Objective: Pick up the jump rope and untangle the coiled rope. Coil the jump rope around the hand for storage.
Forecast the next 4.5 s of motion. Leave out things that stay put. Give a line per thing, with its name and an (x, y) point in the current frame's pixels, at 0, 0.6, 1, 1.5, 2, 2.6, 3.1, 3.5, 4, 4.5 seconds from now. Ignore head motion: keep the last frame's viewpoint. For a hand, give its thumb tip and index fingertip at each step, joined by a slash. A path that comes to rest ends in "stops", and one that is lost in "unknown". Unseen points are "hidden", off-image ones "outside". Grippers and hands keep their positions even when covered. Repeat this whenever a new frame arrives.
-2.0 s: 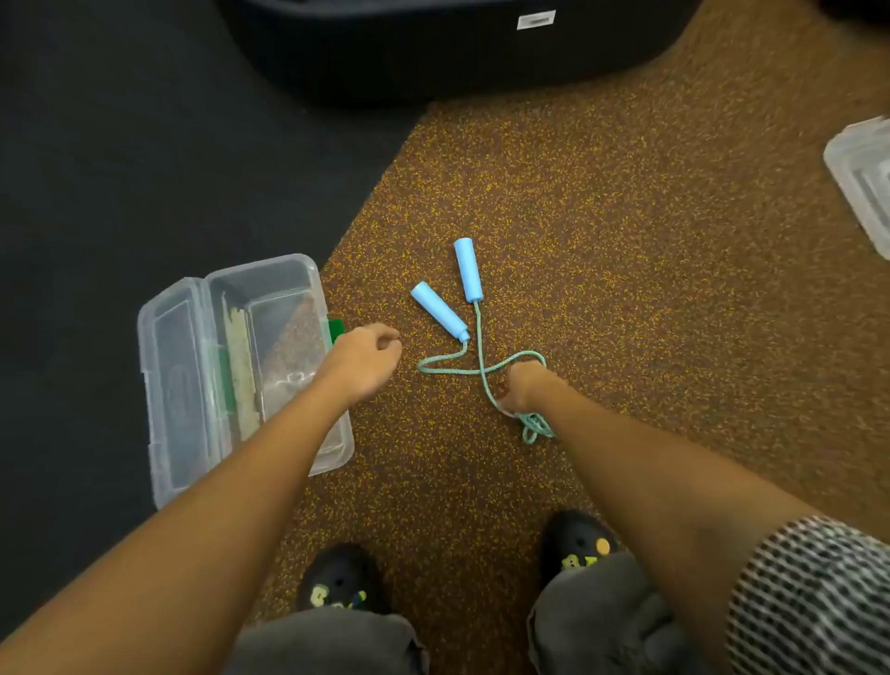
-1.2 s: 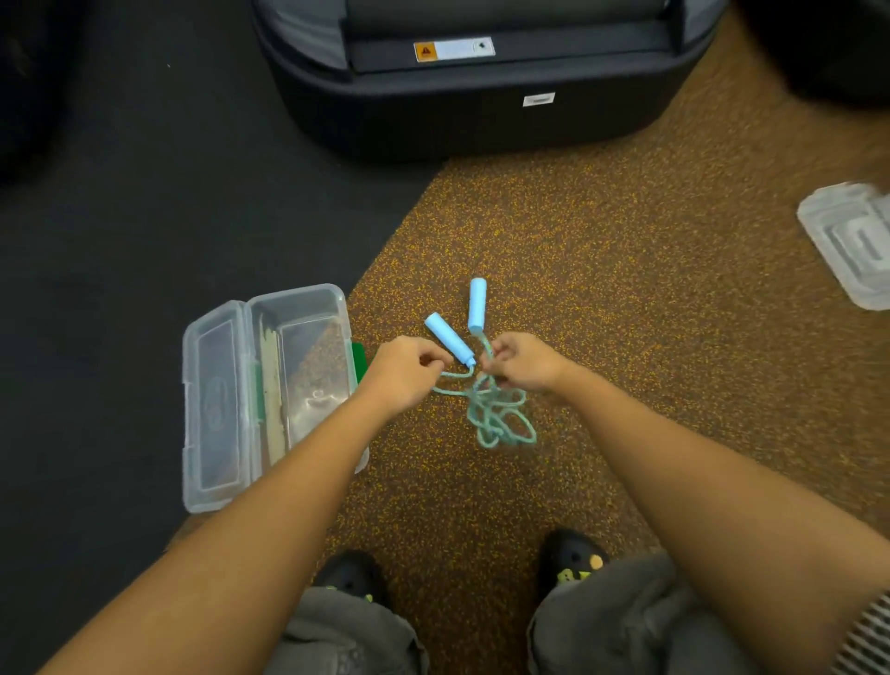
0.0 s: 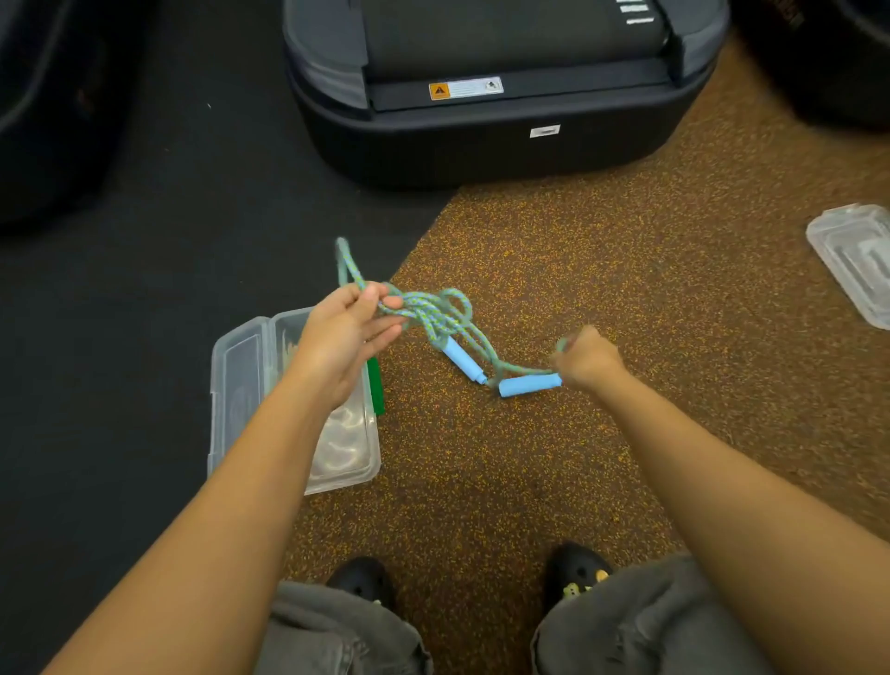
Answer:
green jump rope with blue handles: (448, 320) (460, 334) (473, 360) (458, 365) (470, 344) (473, 386) (458, 378) (466, 370) (486, 367) (469, 379)
left hand: (376, 285)/(391, 291) (392, 271)/(411, 277) (302, 238)/(326, 236) (411, 297)/(419, 236) (448, 306)/(444, 310) (305, 267)/(316, 260) (413, 227)/(446, 228) (464, 242)/(522, 283) (464, 290)/(479, 330) (455, 258)/(510, 294)
right hand: (555, 358)/(569, 350) (481, 335)/(483, 337) (558, 358)/(555, 355) (473, 326)/(475, 339) (488, 301)/(499, 312) (594, 215)/(615, 246) (430, 345)/(444, 311) (487, 220)/(472, 256) (598, 211)/(559, 244) (454, 298)/(443, 307)

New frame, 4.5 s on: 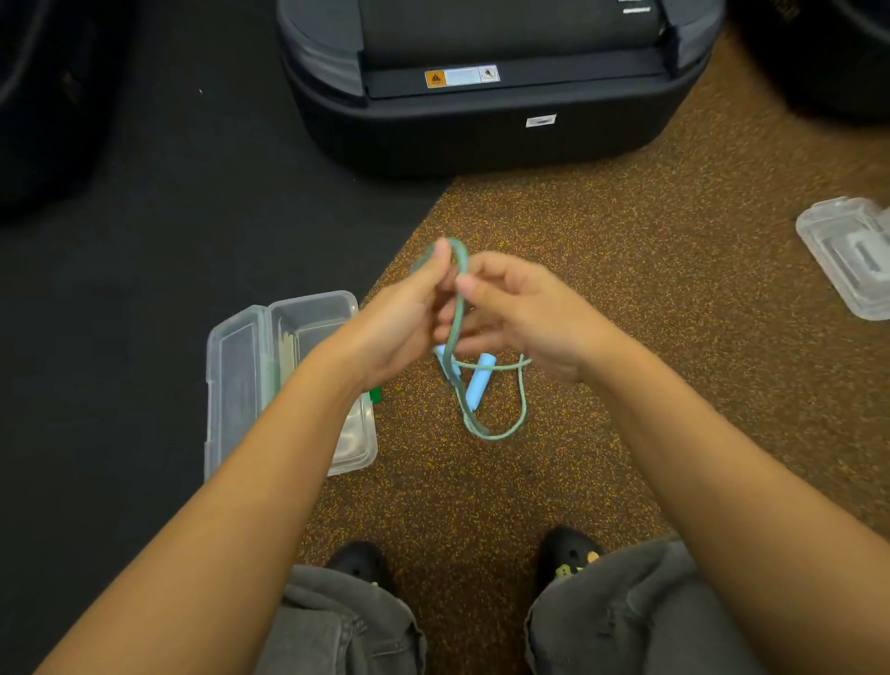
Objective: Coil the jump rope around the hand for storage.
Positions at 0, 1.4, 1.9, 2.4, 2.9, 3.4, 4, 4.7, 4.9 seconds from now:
green jump rope with blue handles: (466, 362) (489, 334) (452, 350) (470, 353) (481, 369) (484, 371) (478, 374) (484, 366) (476, 356)
left hand: (453, 243)/(507, 279) (471, 351)/(475, 376) (449, 283)/(465, 305) (429, 272)/(443, 294) (462, 282)/(479, 271) (463, 367)/(481, 329) (471, 276)/(463, 318) (424, 225)/(493, 248) (393, 214)/(452, 208)
right hand: (452, 283)/(441, 292) (627, 174)/(623, 170) (454, 379)/(465, 370) (477, 355)/(480, 312) (443, 313)/(446, 309) (457, 294)/(455, 304) (462, 278)/(447, 301) (465, 298)/(456, 323) (453, 318)/(483, 338)

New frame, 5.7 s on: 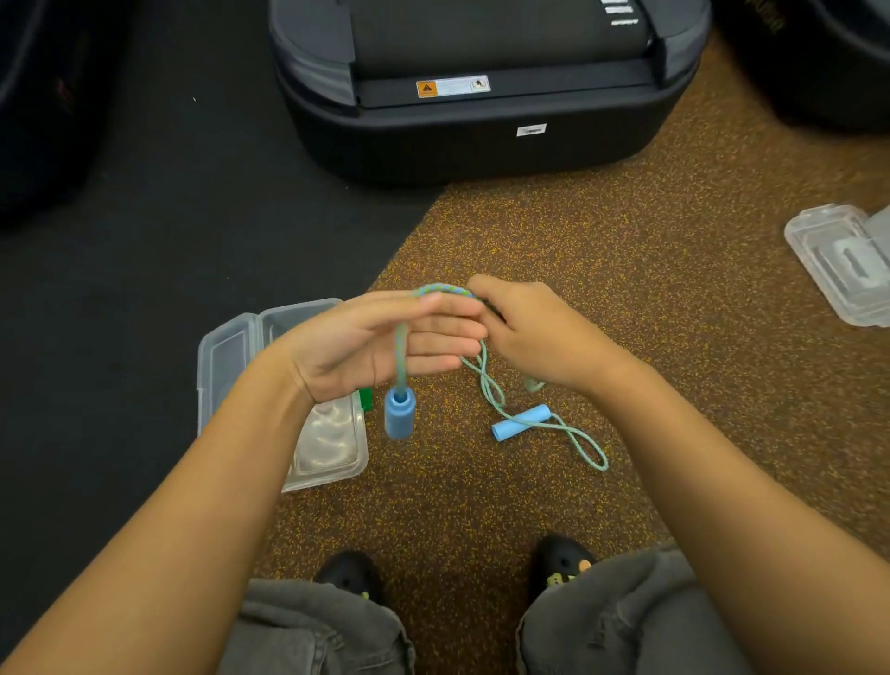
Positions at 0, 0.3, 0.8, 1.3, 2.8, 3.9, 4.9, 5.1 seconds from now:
green jump rope with blue handles: (476, 367) (474, 381) (461, 364) (420, 350) (436, 352) (416, 334) (413, 320) (414, 317)
left hand: (452, 300)/(487, 317) (478, 326)/(528, 384) (418, 251)/(478, 246) (390, 251)/(416, 254) (453, 260)/(493, 367) (411, 245)/(452, 268) (397, 235)/(453, 231) (432, 268)/(449, 249)
right hand: (465, 307)/(479, 322) (456, 285)/(461, 311) (441, 330)/(442, 337) (405, 366)/(439, 379) (432, 325)/(454, 315) (418, 340)/(424, 338) (417, 345)/(423, 345) (413, 354)/(421, 350)

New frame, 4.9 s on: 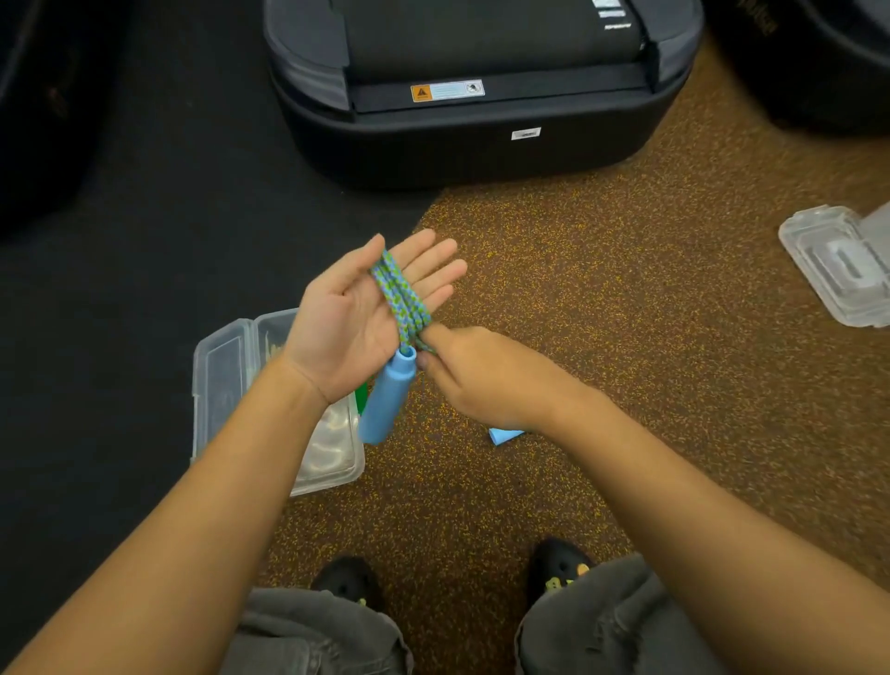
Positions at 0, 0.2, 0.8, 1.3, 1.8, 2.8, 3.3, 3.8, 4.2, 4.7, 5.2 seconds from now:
green jump rope with blue handles: (407, 327) (409, 324) (426, 369) (419, 339) (405, 316) (436, 343) (418, 316) (429, 339) (427, 332) (401, 305) (426, 343)
left hand: (390, 242)/(446, 238) (426, 274)/(443, 254) (470, 311)/(494, 382) (439, 263)/(458, 318) (419, 266)/(441, 240) (442, 248)/(399, 324) (409, 244)/(459, 237) (452, 274)/(487, 312) (433, 250)/(449, 317) (403, 246)/(441, 250) (456, 265)/(458, 365)
right hand: (411, 352)/(417, 352) (407, 361)/(415, 357) (446, 320)/(472, 314) (437, 305)/(435, 314) (413, 357)/(419, 355) (449, 274)/(468, 299) (437, 337)/(439, 342) (425, 309)/(450, 304) (448, 279)/(462, 318) (410, 349)/(417, 350) (436, 302)/(458, 312)

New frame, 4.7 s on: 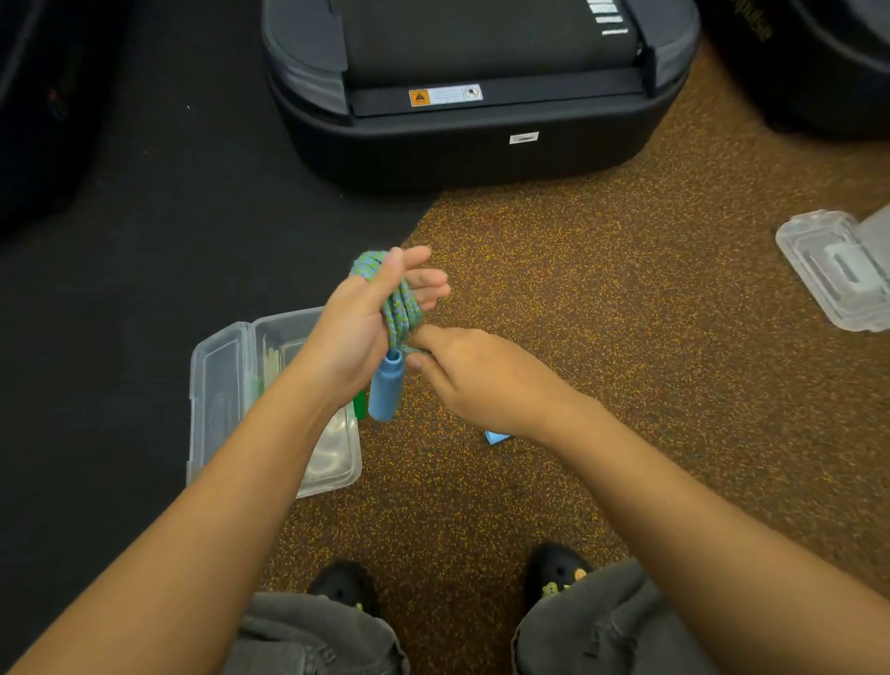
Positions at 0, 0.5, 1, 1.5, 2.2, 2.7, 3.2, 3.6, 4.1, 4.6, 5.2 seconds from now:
green jump rope with blue handles: (396, 310) (420, 349) (394, 310) (402, 306) (346, 265) (399, 316) (386, 315) (414, 336) (409, 347) (397, 308) (413, 348)
left hand: (398, 251)/(436, 256) (451, 271)/(452, 370) (410, 246)/(455, 255) (453, 314)/(424, 335) (384, 243)/(391, 276) (440, 272)/(451, 314) (370, 243)/(419, 247) (435, 252)/(456, 344) (456, 282)/(461, 367) (366, 221)/(406, 258) (448, 288)/(453, 333)
right hand: (406, 354)/(412, 355) (431, 308)/(453, 317) (438, 340)/(449, 348) (468, 332)/(472, 340) (487, 323)/(489, 325) (443, 299)/(432, 292) (417, 373)/(428, 373) (412, 340)/(432, 353) (438, 304)/(445, 303) (437, 311)/(442, 331) (423, 355)/(434, 360)

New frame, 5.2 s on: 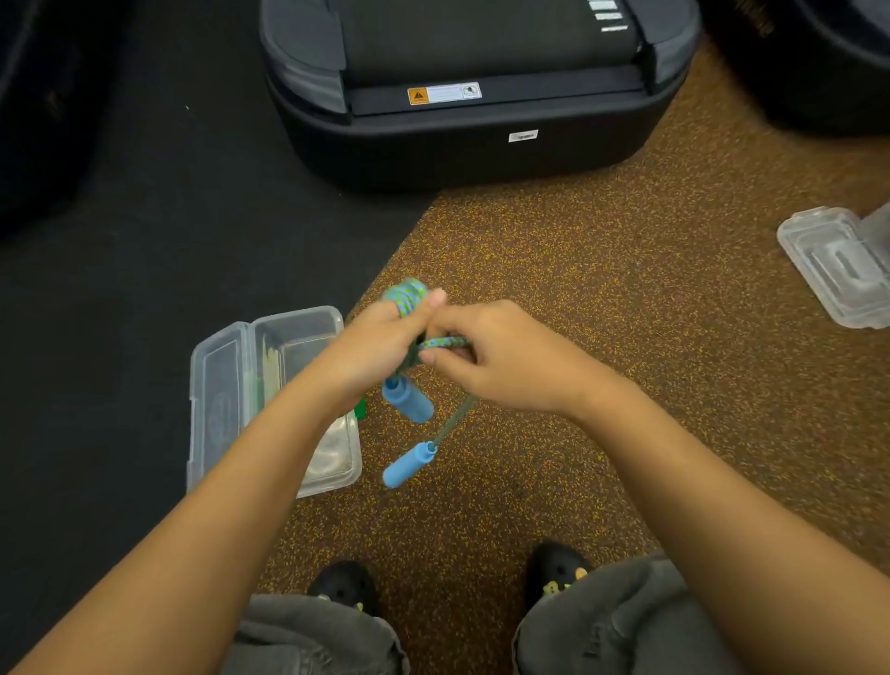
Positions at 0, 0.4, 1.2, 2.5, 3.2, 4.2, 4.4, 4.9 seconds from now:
green jump rope with blue handles: (412, 348) (408, 363) (379, 296) (433, 351) (419, 350) (418, 339) (418, 353) (430, 340)
left hand: (446, 288)/(452, 332) (475, 319)/(465, 389) (391, 258)/(413, 239) (436, 261)/(420, 326) (417, 245)/(414, 306) (442, 283)/(440, 331) (445, 303)/(432, 338) (456, 328)/(472, 351)
right hand: (421, 355)/(432, 360) (439, 317)/(447, 315) (415, 361)/(422, 360) (428, 289)/(400, 273) (412, 262)/(384, 307) (428, 279)/(419, 302) (437, 306)/(403, 295) (398, 357)/(407, 291)

